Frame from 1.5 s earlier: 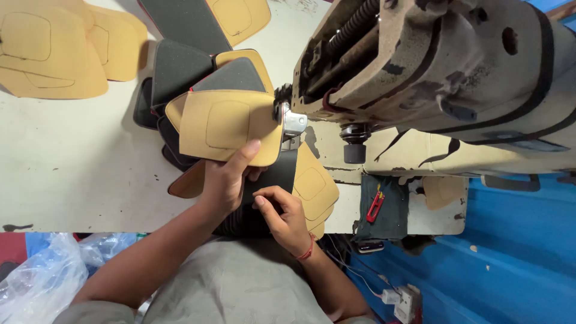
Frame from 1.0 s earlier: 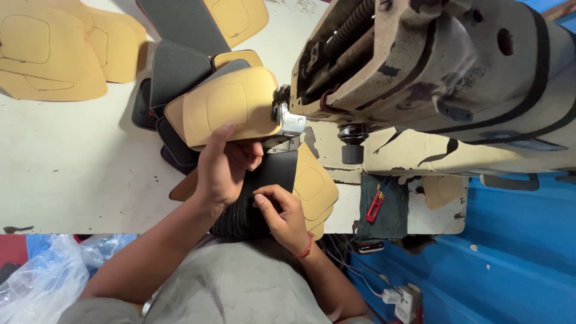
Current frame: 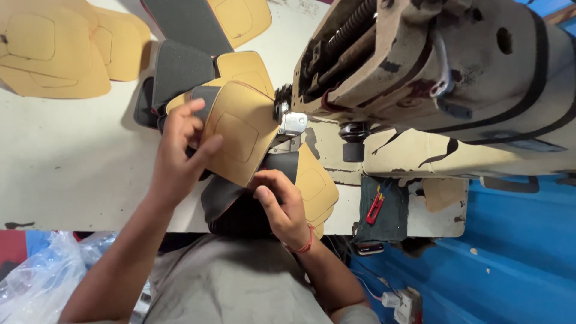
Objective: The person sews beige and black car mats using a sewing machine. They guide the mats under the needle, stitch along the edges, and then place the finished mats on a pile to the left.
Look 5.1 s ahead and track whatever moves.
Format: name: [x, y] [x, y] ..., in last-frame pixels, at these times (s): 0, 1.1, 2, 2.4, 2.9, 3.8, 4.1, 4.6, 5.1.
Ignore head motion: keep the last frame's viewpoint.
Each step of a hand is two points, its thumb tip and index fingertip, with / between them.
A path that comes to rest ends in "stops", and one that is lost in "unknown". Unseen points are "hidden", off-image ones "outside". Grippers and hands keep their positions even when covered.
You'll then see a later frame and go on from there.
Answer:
beige and dark grey mat: [239, 132] [240, 103] [245, 79] [218, 93] stops
beige mat panel: [316, 184] [316, 184] [316, 184] [316, 184] [300, 183] [265, 191] [256, 189] [244, 185] [235, 170]
black and grey mat panel: [270, 176] [270, 176] [270, 176] [270, 176] [257, 182] [250, 163] [217, 181] [205, 182] hidden
left hand: [215, 143]/[193, 108] [237, 132]/[219, 99] [238, 101]/[213, 62] [271, 210]/[272, 189] [259, 189]/[246, 142] [249, 177]/[262, 166] [237, 174]/[254, 165] [239, 175]/[248, 163] [232, 151]/[239, 139]
right hand: [260, 189]/[254, 180] [342, 176]/[348, 168] [420, 173]/[434, 170] [281, 185]/[292, 174] [301, 184]/[321, 167] [284, 206]/[287, 192] [276, 207]/[290, 180] [280, 199]/[292, 174] [281, 166]/[274, 168]

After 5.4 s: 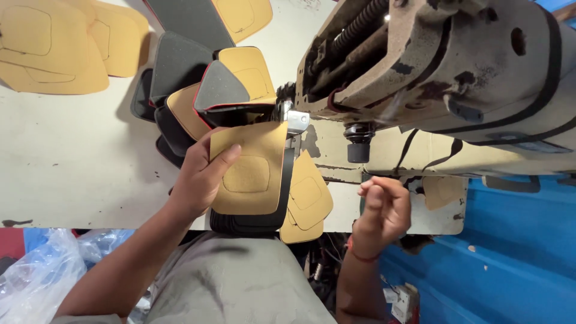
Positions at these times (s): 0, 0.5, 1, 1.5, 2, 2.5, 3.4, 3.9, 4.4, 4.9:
beige mat panel: [247, 170] [249, 175] [247, 171] [249, 166] [249, 162] [247, 149] [253, 86] [233, 118] [236, 109] [234, 98]
left hand: [236, 149]/[243, 135] [236, 148]/[241, 133] [236, 144]/[241, 129] [235, 139]/[243, 126] [233, 166]/[245, 149] [232, 162]/[245, 145] [244, 104]/[251, 87] [240, 146]/[243, 135] [250, 130]/[249, 116] [214, 122]/[230, 123]
right hand: [373, 188]/[372, 181] [286, 158]/[276, 159] [426, 186]/[448, 180] [440, 182]/[451, 179] [282, 195]/[274, 197] [280, 189]/[269, 196] [263, 199]/[258, 196] [258, 199]/[255, 195] stops

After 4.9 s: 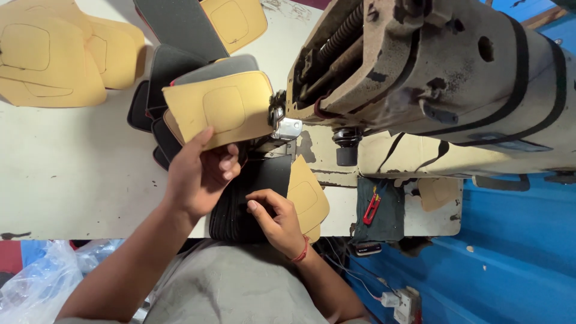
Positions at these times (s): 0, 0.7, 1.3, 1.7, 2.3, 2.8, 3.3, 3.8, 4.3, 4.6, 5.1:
beige mat panel: [220, 108] [233, 154] [239, 150] [238, 151] [241, 129] [243, 94] [236, 82] hidden hidden hidden hidden
black and grey mat panel: hidden [149, 181] [150, 184] [150, 184] [166, 183] [195, 184] [198, 182] [241, 186] [240, 180] [236, 177] [240, 170]
left hand: [208, 130]/[224, 131] [248, 194]/[269, 203] [232, 157]/[220, 131] [228, 157]/[215, 132] [242, 156]/[227, 122] [244, 118]/[230, 85] [244, 110]/[224, 76] [221, 188]/[232, 185] [235, 183]/[233, 181] [230, 180]/[230, 179] [231, 172]/[231, 169]
right hand: [251, 204]/[248, 200] [262, 207]/[252, 195] [264, 188]/[255, 191] [264, 192]/[258, 201] [276, 170]/[266, 177] [411, 183]/[422, 176] [462, 181]/[485, 176] [456, 181]/[483, 177] [451, 179]/[483, 178] stops

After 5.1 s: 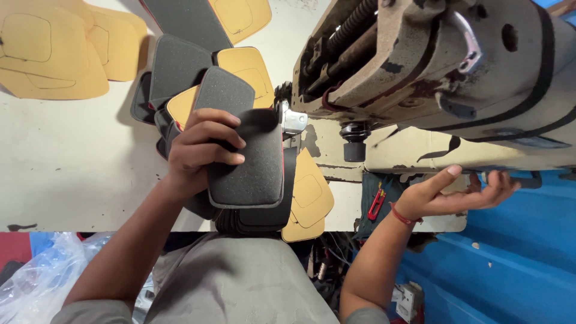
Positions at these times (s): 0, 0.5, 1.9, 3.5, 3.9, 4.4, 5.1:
beige mat panel: hidden hidden hidden hidden [210, 168] [178, 140] [178, 140]
black and grey mat panel: [246, 159] [245, 151] [249, 109] [253, 104] [244, 69] [210, 120] [197, 89]
black and grey mat panel: [261, 181] [261, 181] [261, 181] [261, 181] [261, 181] [261, 181] [270, 188]
left hand: [236, 161]/[237, 158] [238, 152]/[236, 152] [249, 97]/[240, 100] [230, 124]/[235, 99] [213, 62]/[232, 52] [214, 157]/[175, 107] [267, 187]/[258, 152]
right hand: [459, 171]/[494, 171] [458, 167]/[494, 168] [455, 159]/[498, 165] outside outside [420, 205]/[428, 201] [306, 191]/[321, 179]

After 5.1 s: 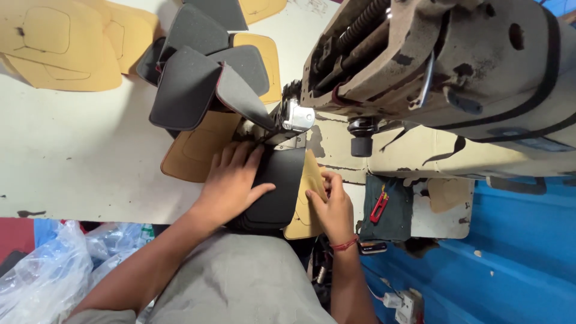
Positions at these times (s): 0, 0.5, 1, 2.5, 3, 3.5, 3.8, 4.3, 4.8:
beige mat panel: [311, 191] [346, 179] [265, 191] [245, 155] [246, 152] [245, 153] [248, 145] [244, 146] [246, 127]
black and grey mat panel: [273, 187] [272, 173] [255, 155] hidden hidden hidden hidden hidden hidden
left hand: [270, 186]/[261, 151] [261, 186]/[258, 176] [236, 161]/[256, 165] [240, 149]/[235, 129] [243, 143]/[238, 125] [243, 144]/[240, 127] [244, 133]/[242, 117] [230, 160]/[242, 138] [234, 152]/[247, 129]
right hand: [308, 192]/[323, 180] [362, 187]/[359, 170] [288, 204]/[291, 192] [280, 167]/[273, 172] [407, 180]/[426, 174] [461, 170]/[494, 168] [365, 186]/[372, 170] [282, 192]/[273, 190] [278, 179]/[266, 177]

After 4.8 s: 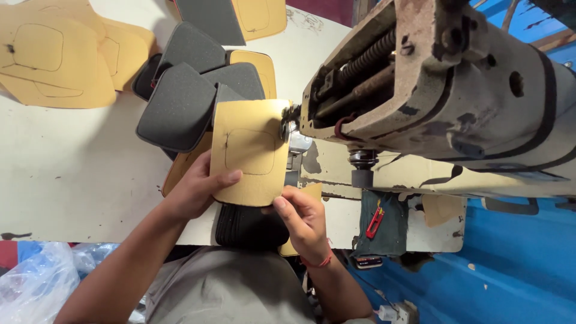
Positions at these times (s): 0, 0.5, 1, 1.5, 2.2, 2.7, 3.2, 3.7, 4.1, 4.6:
beige mat panel: [249, 152] [254, 115] [240, 95] [230, 128] [232, 126] [228, 118] [225, 132] [231, 111] [231, 120] [231, 122]
left hand: [235, 173]/[247, 150] [250, 135]/[257, 122] [244, 120]/[250, 107] [244, 156]/[246, 146] [261, 145]/[261, 142] [246, 131]/[256, 135] [247, 143]/[265, 145] [257, 130]/[252, 122] [254, 147]/[247, 125] [248, 152]/[243, 128]
right hand: [278, 200]/[266, 197] [284, 176]/[275, 177] [264, 212]/[259, 208] [261, 211]/[258, 207] [260, 211]/[258, 206] [260, 211]/[258, 205] [267, 215]/[265, 208] [453, 202]/[478, 199] [445, 198]/[473, 197] [446, 198]/[476, 198]

